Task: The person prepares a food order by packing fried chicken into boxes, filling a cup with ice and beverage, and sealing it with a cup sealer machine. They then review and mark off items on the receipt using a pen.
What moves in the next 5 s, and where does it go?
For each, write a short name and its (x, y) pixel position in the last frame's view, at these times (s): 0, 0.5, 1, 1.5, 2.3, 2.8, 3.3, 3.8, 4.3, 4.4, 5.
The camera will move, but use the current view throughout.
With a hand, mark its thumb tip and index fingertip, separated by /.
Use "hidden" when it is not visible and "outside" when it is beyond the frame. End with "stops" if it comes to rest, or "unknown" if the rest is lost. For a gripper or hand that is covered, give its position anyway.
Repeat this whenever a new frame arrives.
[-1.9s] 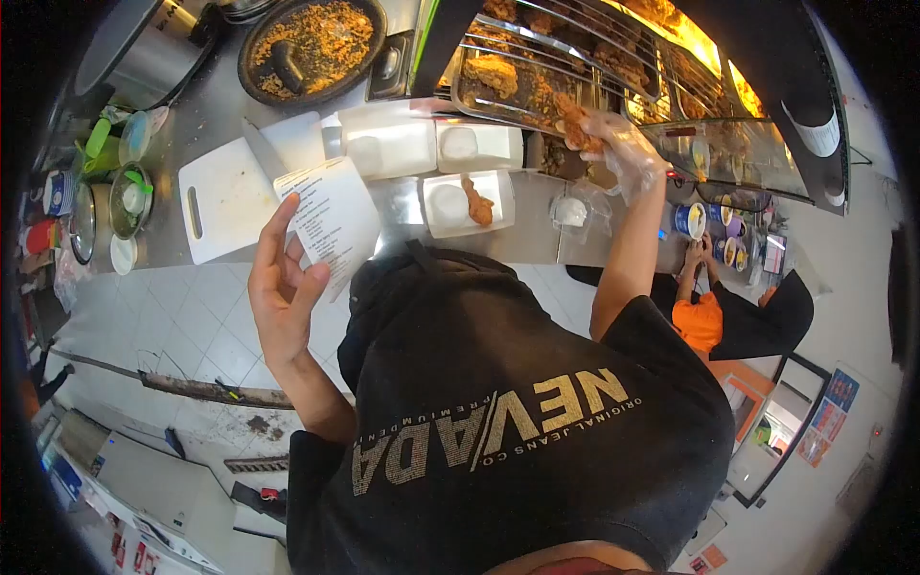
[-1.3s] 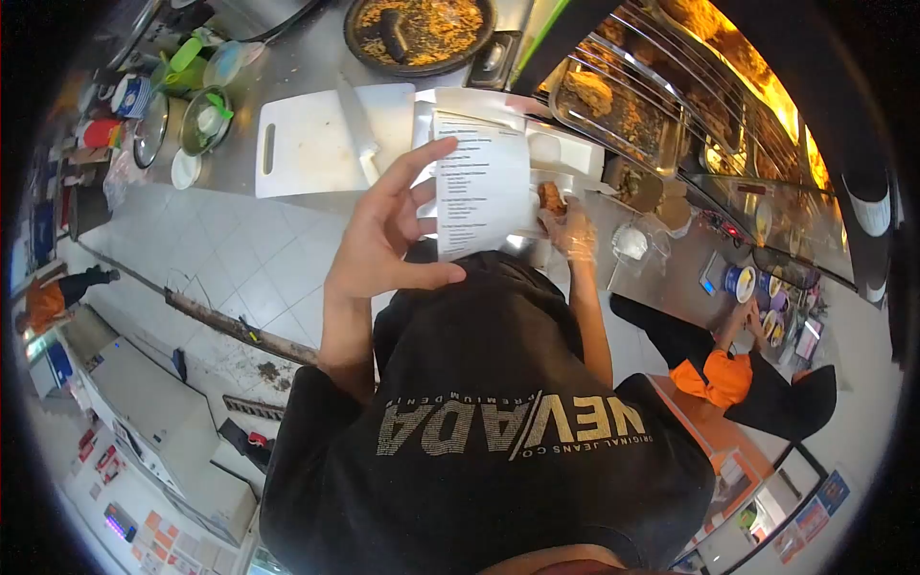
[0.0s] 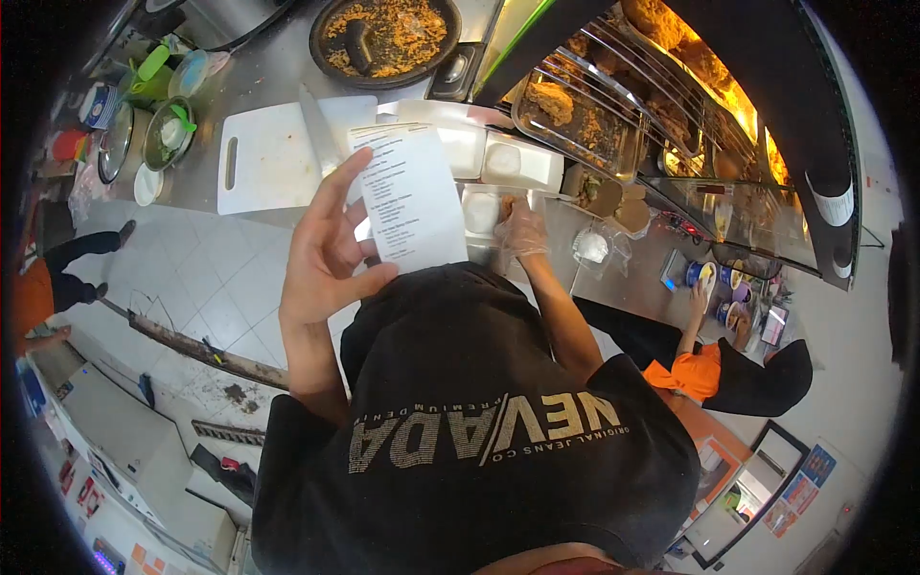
white paper receipt: (410, 198) (423, 198) (424, 208) (436, 202) (469, 197) (478, 196) (476, 194) (435, 206) (433, 209) (447, 209) (526, 220)
fried chicken drumstick: (507, 211) (517, 216) (526, 221) stops
fried chicken drumstick: hidden (523, 221) (598, 134) (598, 109) hidden hidden hidden hidden hidden hidden hidden
sliding glass warmer door: (730, 216) (730, 216) (730, 216) (730, 216) (736, 213) (744, 211) (696, 166) (626, 117) (623, 102) stops
left hand: (395, 268)/(368, 151) (409, 269)/(385, 149) (404, 280)/(381, 162) (414, 271)/(393, 155) (444, 256)/(434, 152) (453, 258)/(440, 149) (451, 262)/(438, 149) (424, 278)/(393, 162) (419, 277)/(391, 160) (429, 275)/(407, 158) (497, 277)/(494, 166)
right hand: (507, 207)/(515, 211) (530, 225)/(531, 218) (584, 149)/(594, 138) (592, 163)/(593, 152) (696, 190)/(704, 203) (683, 187)/(687, 195) (610, 127)/(616, 134) (518, 96)/(534, 100) (534, 130)/(539, 122) (545, 160)/(549, 152) (546, 261)/(555, 262)

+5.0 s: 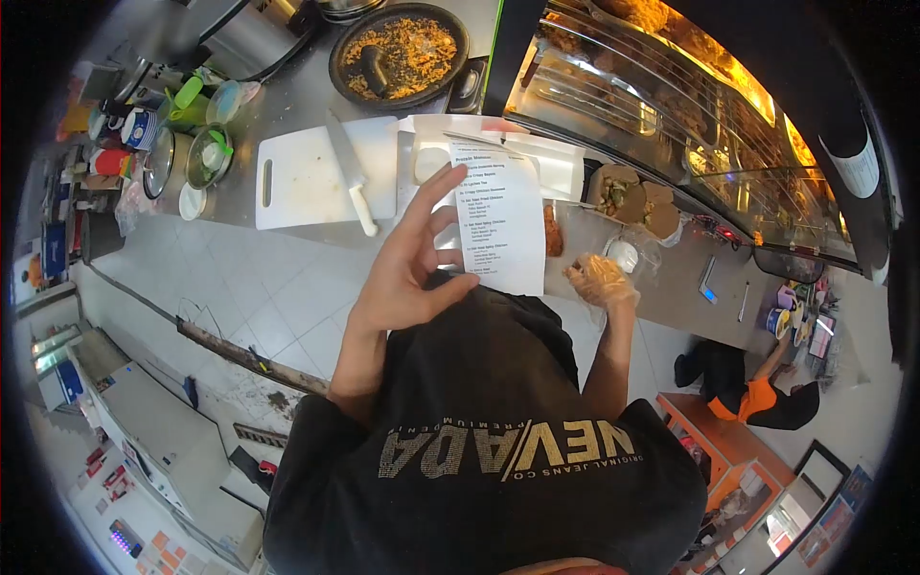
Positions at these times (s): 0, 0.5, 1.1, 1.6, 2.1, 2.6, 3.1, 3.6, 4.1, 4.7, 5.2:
white paper receipt: (500, 218) (539, 226) (547, 219) (548, 224) (495, 211) (469, 189) (447, 179) (437, 183) (406, 192) (394, 185) (397, 186)
fried chicken drumstick: hidden hidden hidden hidden hidden hidden hidden hidden (603, 97) (609, 101) (616, 138)
sliding glass warmer door: (625, 93) (625, 93) (625, 93) (625, 93) (643, 86) (644, 86) (731, 157) (756, 182) stops
left hand: (476, 278)/(463, 168) (511, 289)/(503, 176) (518, 278)/(510, 169) (521, 283)/(512, 172) (473, 273)/(448, 160) (450, 246)/(427, 137) (429, 237)/(403, 128) (418, 238)/(399, 134) (396, 248)/(361, 157) (384, 241)/(349, 153) (384, 241)/(352, 153)
right hand: (566, 270)/(577, 271) (579, 315)/(587, 319) (565, 330)/(564, 330) (585, 304)/(590, 308) (530, 101)/(549, 107) (517, 90)/(533, 105) (628, 127)/(635, 145) (595, 129)/(600, 128) (598, 151)/(609, 154) (611, 122)/(620, 124) (636, 151)/(634, 164)

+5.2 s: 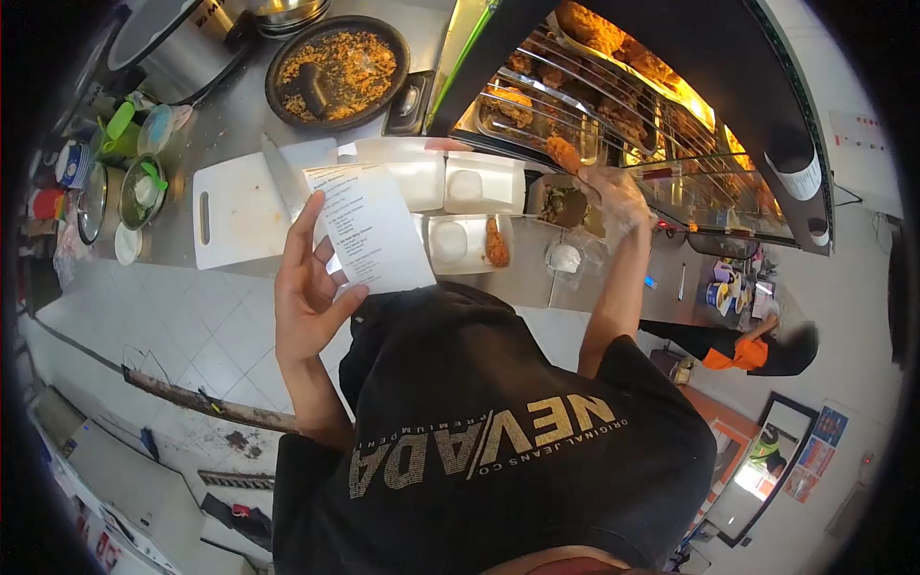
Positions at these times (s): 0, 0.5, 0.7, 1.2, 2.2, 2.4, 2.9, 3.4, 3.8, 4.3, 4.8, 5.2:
white paper receipt: (371, 229) (368, 237) (366, 240) (396, 232) (385, 243) (375, 248) (386, 235) (357, 255) (350, 258) (383, 277) (401, 300) (405, 319)
fried chicken drumstick: (563, 154) (497, 177) (495, 192) stops
sliding glass warmer door: (704, 194) (704, 194) (704, 194) (706, 194) (588, 117) (570, 115) stops
left hand: (363, 287)/(319, 194) (359, 289)/(314, 196) (359, 292)/(313, 205) (384, 291)/(341, 191) (382, 307)/(341, 204) (372, 308)/(333, 207) (373, 297)/(349, 201) (348, 300)/(332, 223) (344, 300)/(328, 230) (379, 308)/(358, 244) (397, 340)/(366, 259) (403, 358)/(367, 278)
right hand: (584, 166)/(581, 178) (503, 187)/(517, 188) (526, 197)/(539, 199) (636, 168)/(645, 176) (470, 119)/(477, 118) (473, 144)/(485, 146) (467, 250)/(466, 253) (430, 273)/(440, 274) (413, 264)/(434, 269) (430, 259)/(444, 267) (428, 268)/(445, 275) (431, 272)/(446, 277)

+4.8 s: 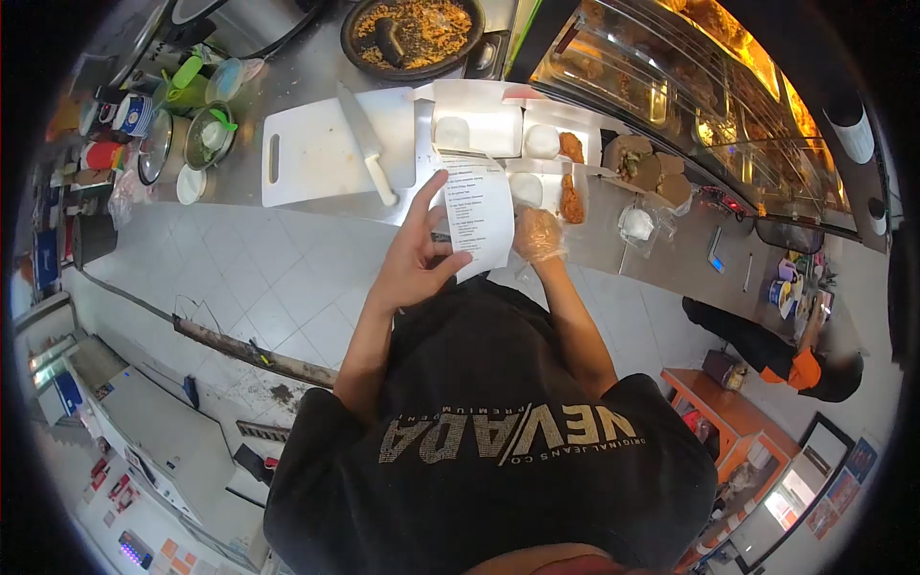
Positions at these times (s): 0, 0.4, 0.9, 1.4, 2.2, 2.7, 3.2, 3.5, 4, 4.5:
white paper receipt: (479, 213) (482, 228) (500, 255) (503, 290) (462, 233) (488, 194) stops
left hand: (470, 259)/(445, 173) (475, 277)/(446, 185) (492, 307)/(461, 211) (497, 334)/(458, 250) (456, 260)/(443, 201) (499, 236)/(480, 189) (516, 252)/(507, 250) (522, 245)/(509, 247) (492, 273)/(491, 269) (341, 247)/(331, 232)
right hand: (502, 212)/(519, 223) (505, 217)/(519, 226) (506, 216)/(515, 222) (507, 212)/(511, 216) (505, 204)/(514, 212) (496, 206)/(511, 210) (489, 246)/(481, 240) (531, 279)/(527, 250) (529, 319)/(505, 291) (384, 273)/(378, 242)

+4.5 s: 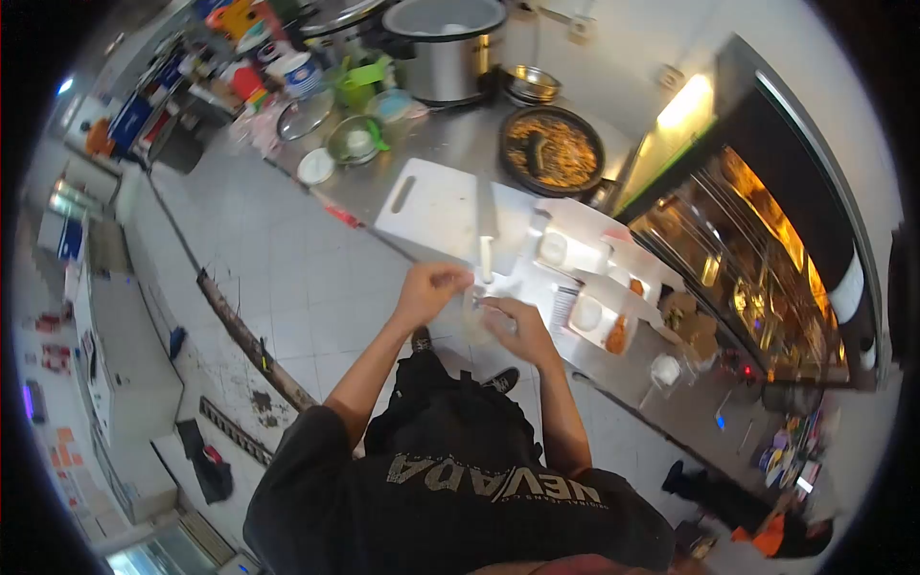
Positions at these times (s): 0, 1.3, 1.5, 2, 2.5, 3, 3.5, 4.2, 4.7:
clear plastic cup: hidden (179, 67) (179, 67) (185, 67) (184, 63) (181, 61) (176, 56) (161, 83) (153, 122)
left hand: (469, 282)/(461, 268) (164, 188)/(175, 187) (151, 144)/(151, 149) (179, 101)/(179, 103) (181, 66)/(182, 60) (178, 68)/(184, 60) (176, 69)/(186, 55) (162, 79)/(160, 82) (155, 116)/(153, 123)
right hand: (487, 320)/(491, 295) (174, 193)/(174, 199) (188, 163)/(192, 162) (184, 66)/(179, 61) (177, 64)/(179, 59) (173, 64)/(180, 55) (171, 59)/(179, 49) (164, 60)/(165, 63) (169, 51)/(171, 51)

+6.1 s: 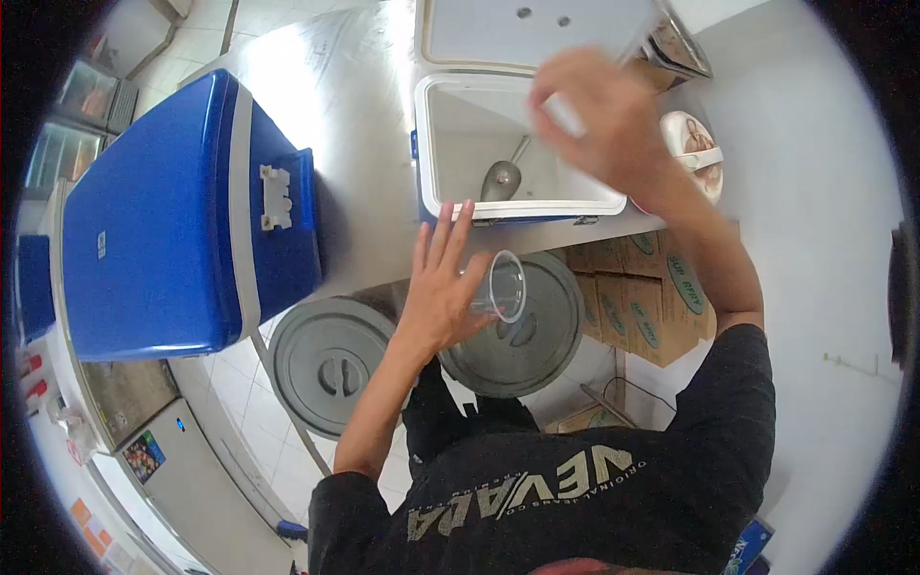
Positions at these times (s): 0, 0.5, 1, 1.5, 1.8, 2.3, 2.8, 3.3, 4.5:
clear plastic cup: (497, 287) (488, 270) (488, 275) (487, 275) (489, 275) (487, 275) (487, 277) (491, 277) (525, 136)
metal ice scoop: (502, 178) (502, 178) (502, 178) (502, 178) (502, 178) (498, 177) (496, 180) (485, 184) (548, 116)
left hand: (490, 309)/(487, 257) (474, 290)/(474, 248) (476, 295)/(477, 247) (477, 293)/(474, 249) (476, 298)/(478, 248) (474, 300)/(477, 248) (470, 304)/(476, 255) (476, 303)/(482, 252) (528, 171)/(506, 104)
right hand: (541, 112)/(545, 98) (563, 163)/(553, 150) (568, 156)/(573, 138) (565, 125)/(578, 101) (556, 112)/(573, 91) (523, 147)/(522, 146) (521, 160)/(524, 151) (499, 185)/(521, 187) (575, 108)/(614, 109)

